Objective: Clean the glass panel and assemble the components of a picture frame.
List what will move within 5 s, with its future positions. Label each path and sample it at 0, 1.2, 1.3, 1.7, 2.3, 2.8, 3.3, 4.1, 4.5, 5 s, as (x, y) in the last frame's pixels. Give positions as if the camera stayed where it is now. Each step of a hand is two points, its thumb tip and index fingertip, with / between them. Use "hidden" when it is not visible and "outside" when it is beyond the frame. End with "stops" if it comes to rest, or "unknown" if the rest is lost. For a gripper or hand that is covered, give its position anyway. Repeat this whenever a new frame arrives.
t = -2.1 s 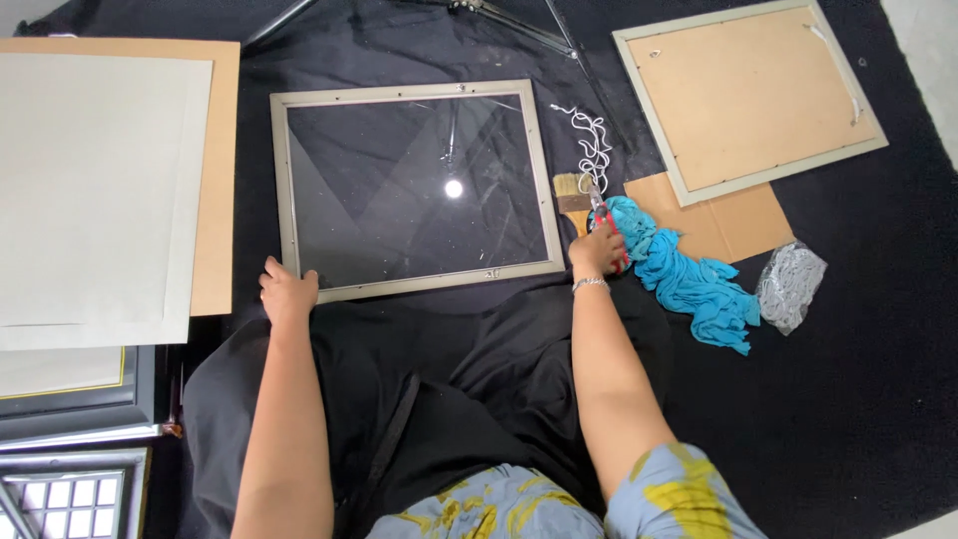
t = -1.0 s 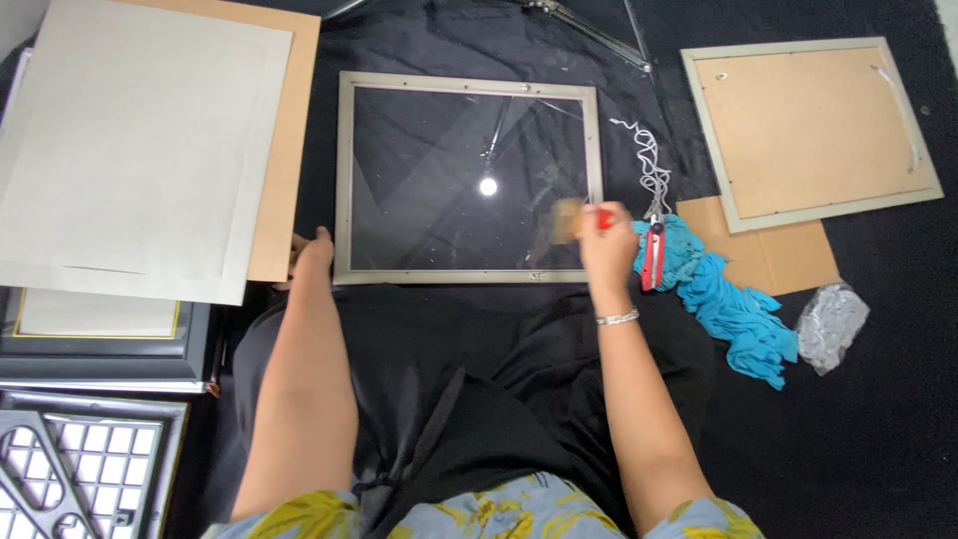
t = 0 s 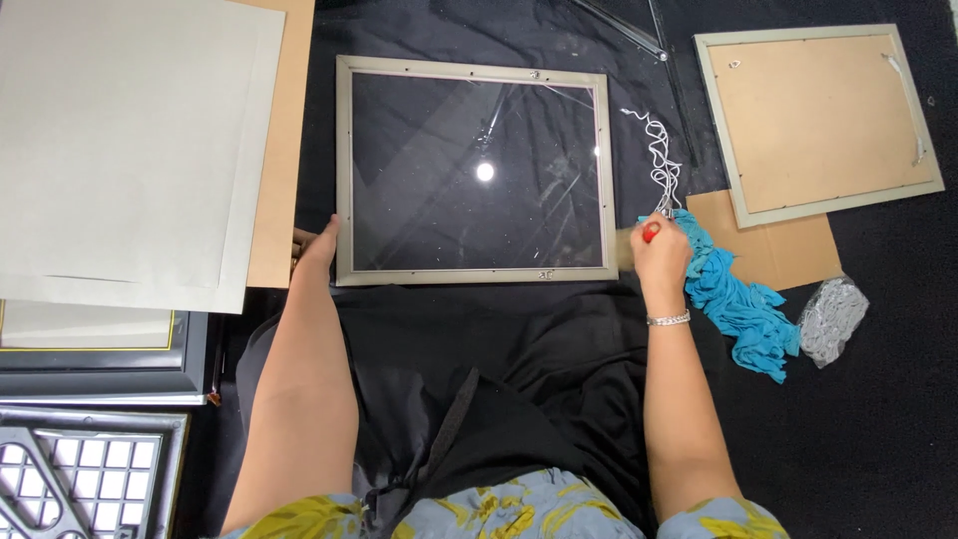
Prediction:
paintbrush with red-tipped wooden handle: (636, 241) (506, 173) (425, 178) (491, 168) (411, 156) (543, 149) (424, 126) (591, 100) (387, 99) (622, 108)
right hand: (630, 227)/(636, 231) (523, 163)/(526, 159) (446, 162)/(450, 158) (509, 153)/(513, 149) (432, 136)/(435, 134) (559, 128)/(566, 126) (443, 104)/(446, 102) (601, 82)/(607, 80) (403, 81)/(408, 79) (621, 90)/(630, 88)

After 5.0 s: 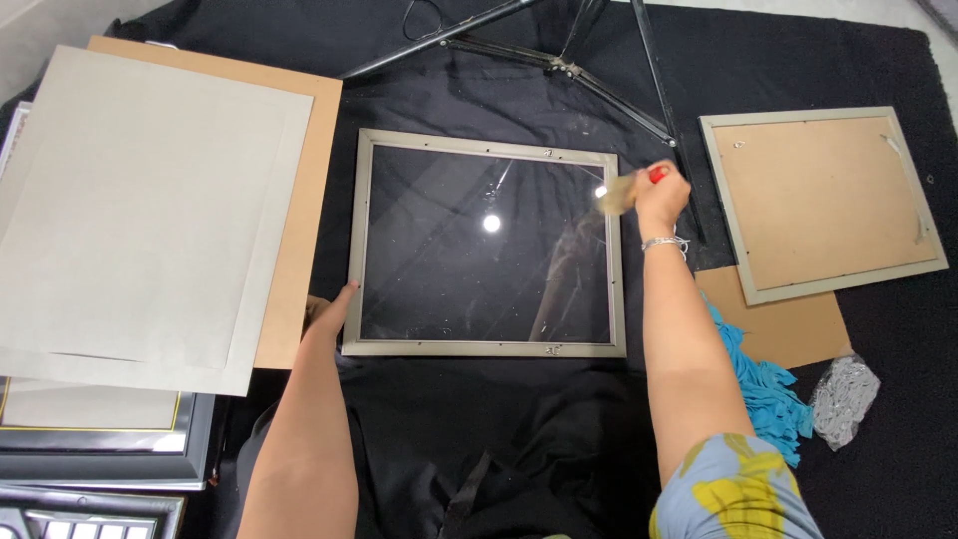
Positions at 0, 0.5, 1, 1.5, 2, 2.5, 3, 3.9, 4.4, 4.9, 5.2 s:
paintbrush with red-tipped wooden handle: (629, 189) (412, 157) (553, 178) (612, 183) (592, 158) (403, 162) (633, 179) (482, 168) (662, 200) (627, 323) (619, 257)
right hand: (628, 172)/(637, 171) (441, 146)/(452, 152) (582, 169)/(593, 177) (636, 171)/(644, 175) (601, 164)/(604, 159) (419, 164)/(433, 159) (644, 178)/(658, 176) (503, 171)/(514, 173) (682, 202)/(684, 196) (626, 307)/(626, 305) (616, 233)/(620, 233)

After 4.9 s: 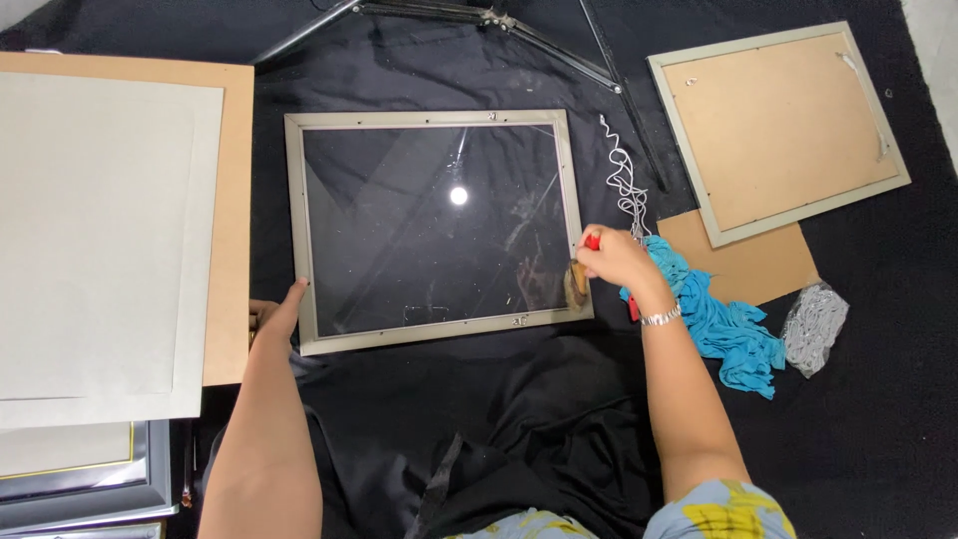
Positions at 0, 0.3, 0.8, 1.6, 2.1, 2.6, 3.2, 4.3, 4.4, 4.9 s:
paintbrush with red-tipped wooden handle: (579, 273) (566, 207) (545, 87) (463, 290) (307, 292) (353, 283) (341, 92) (343, 169) (328, 182) (584, 172)
left hand: (304, 277)/(266, 309) (303, 278)/(258, 310) (299, 280)/(259, 312) (299, 278)/(268, 306) (239, 309)/(260, 291) (250, 311)/(253, 291) (300, 273)/(270, 304) (293, 278)/(273, 309) (292, 276)/(273, 308) (285, 273)/(245, 303)
right hand: (576, 256)/(577, 255) (560, 182)/(565, 182) (556, 86)/(555, 82) (452, 275)/(456, 263) (304, 268)/(309, 257) (367, 245)/(374, 241) (358, 80)/(366, 77) (375, 154)/(377, 142) (357, 165)/(357, 156) (577, 171)/(579, 170)

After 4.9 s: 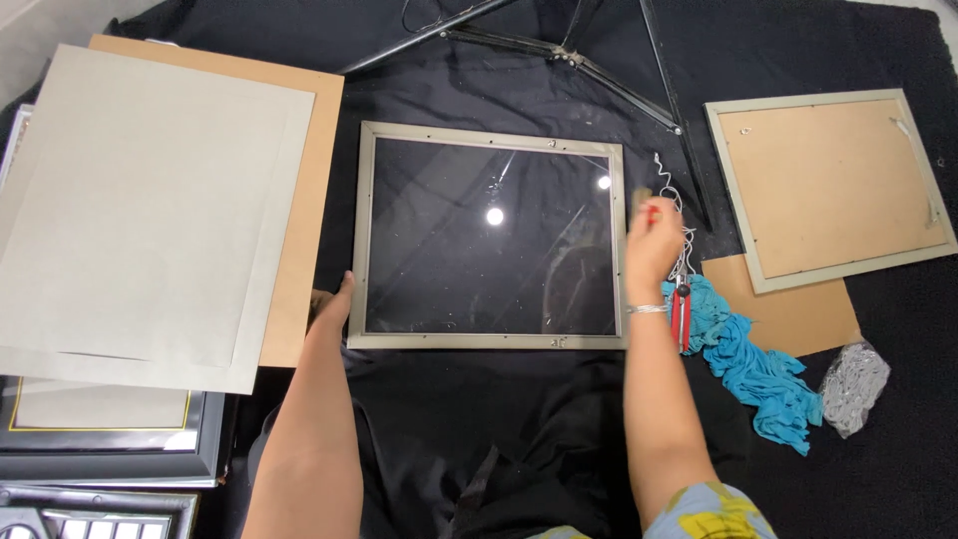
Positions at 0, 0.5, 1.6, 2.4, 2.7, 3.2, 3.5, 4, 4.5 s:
paintbrush with red-tipped wooden handle: (645, 207) (439, 228) (606, 271) (552, 282) (593, 287) (473, 302) (484, 299) (455, 301) (507, 308)
stack of white sheets and brown backing board: (157, 219) (157, 219) (157, 219) (157, 219) (157, 219) (162, 221) (139, 230) stops
left hand: (348, 269)/(303, 294) (350, 274)/(310, 296) (350, 269)/(318, 296) (347, 266)/(307, 293) (352, 267)/(310, 277) (375, 205)/(329, 191) (344, 212)/(298, 192) (371, 253)/(359, 219) (366, 267)/(364, 232)
right hand: (638, 205)/(641, 204) (464, 221)/(468, 213) (624, 265)/(626, 261) (581, 278)/(580, 269) (618, 286)/(618, 279) (500, 291)/(500, 283) (510, 289)/(508, 283) (481, 292)/(481, 283) (530, 299)/(532, 292)

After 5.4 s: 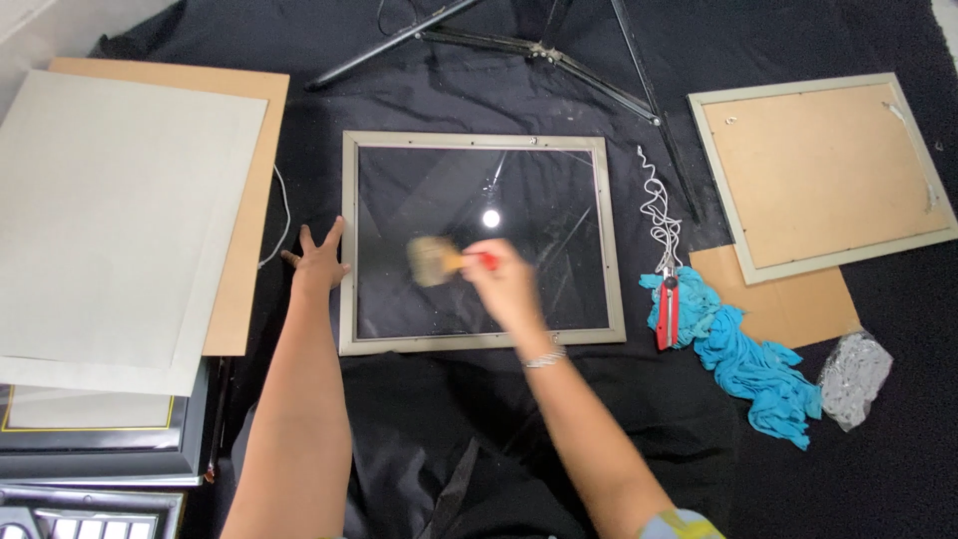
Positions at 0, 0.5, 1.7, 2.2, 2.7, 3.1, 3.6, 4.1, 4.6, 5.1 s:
paintbrush with red-tipped wooden handle: (451, 260) (587, 249) (447, 181) (579, 164) (389, 140) (550, 157) (429, 140) (555, 155) (391, 180) (645, 198)
right hand: (474, 260)/(475, 251) (609, 239)/(608, 236) (471, 168)/(477, 161) (597, 153)/(600, 143) (413, 128)/(425, 124) (574, 147)/(588, 143) (458, 133)/(463, 119) (579, 143)/(589, 137) (416, 177)/(420, 163) (637, 196)/(640, 189)

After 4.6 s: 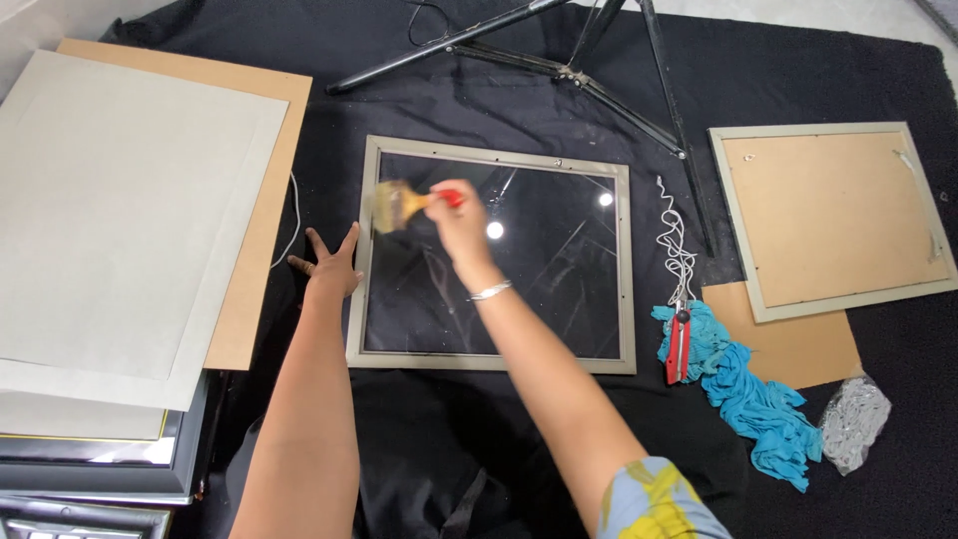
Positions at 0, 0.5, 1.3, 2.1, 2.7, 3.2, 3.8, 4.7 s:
paintbrush with red-tipped wooden handle: (410, 202) (666, 237) (628, 281) (561, 299) (401, 329) (674, 341) (592, 337) (625, 236)
left hand: (361, 275)/(352, 229) (365, 275)/(355, 225) (361, 276)/(353, 229) (359, 277)/(350, 230) (357, 277)/(348, 231) (360, 279)/(341, 235) (572, 348)/(604, 319) (625, 252)/(628, 242)
right hand: (436, 200)/(442, 187) (658, 235)/(661, 228) (643, 276)/(644, 268) (583, 298)/(585, 289) (425, 329)/(425, 319) (677, 346)/(676, 338) (597, 360)/(599, 349) (655, 305)/(653, 298)

